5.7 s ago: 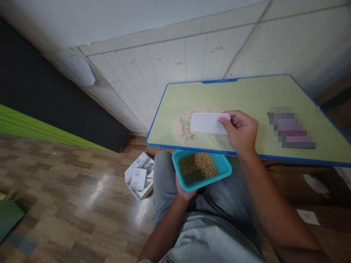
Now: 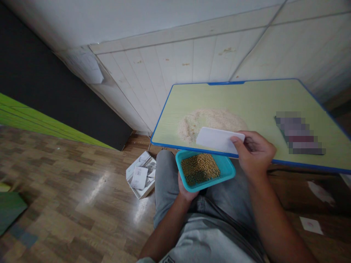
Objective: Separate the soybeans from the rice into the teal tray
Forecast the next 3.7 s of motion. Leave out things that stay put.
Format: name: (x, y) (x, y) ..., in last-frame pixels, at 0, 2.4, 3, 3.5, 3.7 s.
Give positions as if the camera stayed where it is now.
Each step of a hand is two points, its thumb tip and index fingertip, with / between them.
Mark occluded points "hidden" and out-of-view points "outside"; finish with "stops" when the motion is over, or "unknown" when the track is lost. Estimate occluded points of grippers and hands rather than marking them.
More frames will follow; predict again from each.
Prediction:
white plastic scraper card: (220, 140) (226, 136) (226, 134) (227, 130) (223, 123)
right hand: (230, 136)/(232, 137) (238, 134)/(238, 134) (238, 132)/(238, 133) (237, 125)/(241, 126) (234, 117)/(238, 117)

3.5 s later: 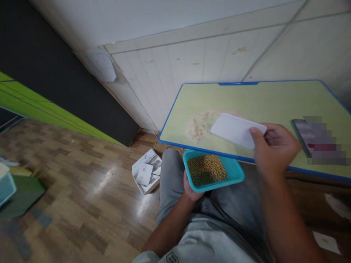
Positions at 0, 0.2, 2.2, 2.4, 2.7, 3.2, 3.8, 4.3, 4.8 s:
white plastic scraper card: (237, 131) (234, 124) (225, 128) (216, 125) (220, 128) (223, 131) (232, 132) (234, 137) (237, 139)
right hand: (249, 126)/(254, 128) (246, 119)/(251, 119) (233, 125)/(232, 124) (226, 123)/(224, 123) (229, 126)/(227, 126) (233, 129)/(232, 130) (243, 130)/(242, 130) (244, 135)/(243, 135) (247, 137)/(247, 137)

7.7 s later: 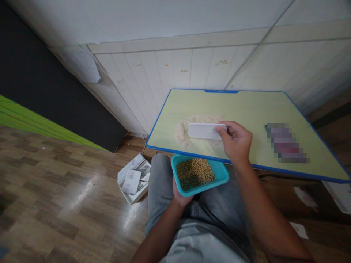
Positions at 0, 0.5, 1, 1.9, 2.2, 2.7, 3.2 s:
white plastic scraper card: (207, 131) (211, 137) (198, 134) (206, 139) (217, 140) (211, 137) (206, 136)
right hand: (215, 128)/(214, 126) (219, 133)/(218, 133) (205, 132)/(201, 134) (216, 136)/(212, 138) (225, 138)/(224, 139) (221, 135)/(218, 136) (215, 135)/(213, 136)

